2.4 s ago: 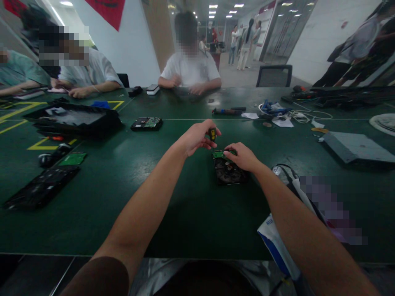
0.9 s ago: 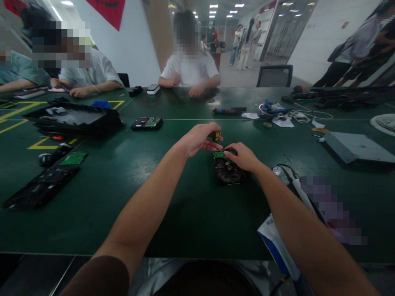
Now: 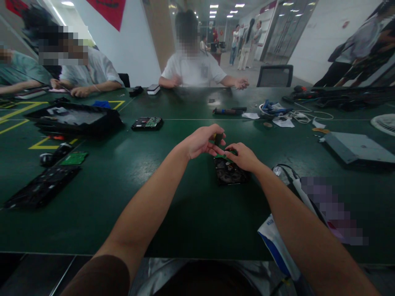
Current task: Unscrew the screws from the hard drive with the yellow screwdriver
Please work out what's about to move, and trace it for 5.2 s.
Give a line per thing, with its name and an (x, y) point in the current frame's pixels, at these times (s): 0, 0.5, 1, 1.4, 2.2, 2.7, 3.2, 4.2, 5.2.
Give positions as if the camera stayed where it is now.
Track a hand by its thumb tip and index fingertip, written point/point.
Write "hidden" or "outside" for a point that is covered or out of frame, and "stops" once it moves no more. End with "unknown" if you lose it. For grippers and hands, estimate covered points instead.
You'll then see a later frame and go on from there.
left hand: (224, 130)/(226, 136) (223, 129)/(223, 135) (222, 127)/(225, 133) (221, 126)/(223, 131) (220, 125)/(224, 131) (216, 121)/(220, 126) (220, 123)/(218, 128) (217, 124)/(219, 129) (216, 122)/(218, 129)

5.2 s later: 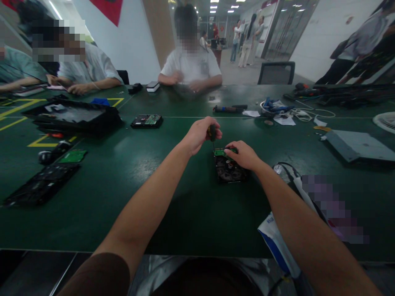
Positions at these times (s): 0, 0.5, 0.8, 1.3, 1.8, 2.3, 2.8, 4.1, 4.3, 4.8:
left hand: (216, 120)/(218, 127) (222, 122)/(226, 130) (227, 122)/(223, 131) (220, 119)/(221, 126) (221, 113)/(221, 129) (221, 118)/(218, 126) (225, 124)/(224, 130) (223, 122)/(223, 129) (217, 120)/(219, 126) (224, 125)/(226, 131)

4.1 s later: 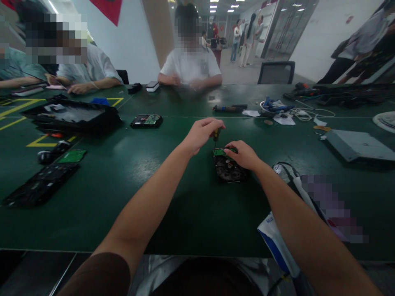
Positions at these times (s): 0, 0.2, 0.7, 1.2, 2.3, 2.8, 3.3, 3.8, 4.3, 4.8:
left hand: (223, 122)/(223, 129) (217, 119)/(219, 126) (224, 124)/(226, 130) (218, 120)/(220, 127) (221, 112)/(222, 128) (221, 116)/(218, 127) (224, 120)/(221, 126) (222, 121)/(223, 128) (217, 121)/(222, 129) (220, 113)/(216, 126)

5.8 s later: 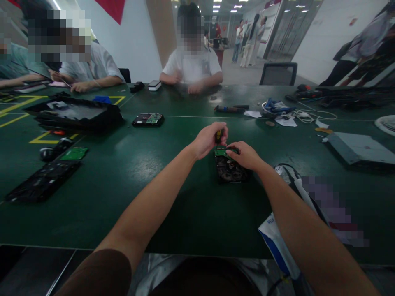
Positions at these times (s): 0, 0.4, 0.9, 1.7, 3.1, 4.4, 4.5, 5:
left hand: (228, 119)/(226, 133) (230, 119)/(231, 130) (231, 125)/(225, 132) (223, 120)/(218, 126) (227, 124)/(226, 130) (225, 120)/(226, 127) stops

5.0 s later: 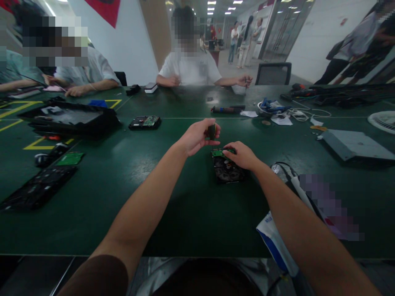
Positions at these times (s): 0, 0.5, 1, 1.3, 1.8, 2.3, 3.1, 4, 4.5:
yellow and black screwdriver: (212, 133) (213, 135) (213, 135) (217, 140) (213, 137) stops
left hand: (216, 118)/(219, 128) (220, 120)/(223, 130) (218, 124)/(220, 130) (224, 129)/(224, 133) (219, 127)/(221, 131) (219, 124)/(222, 129) (222, 126)/(222, 130) stops

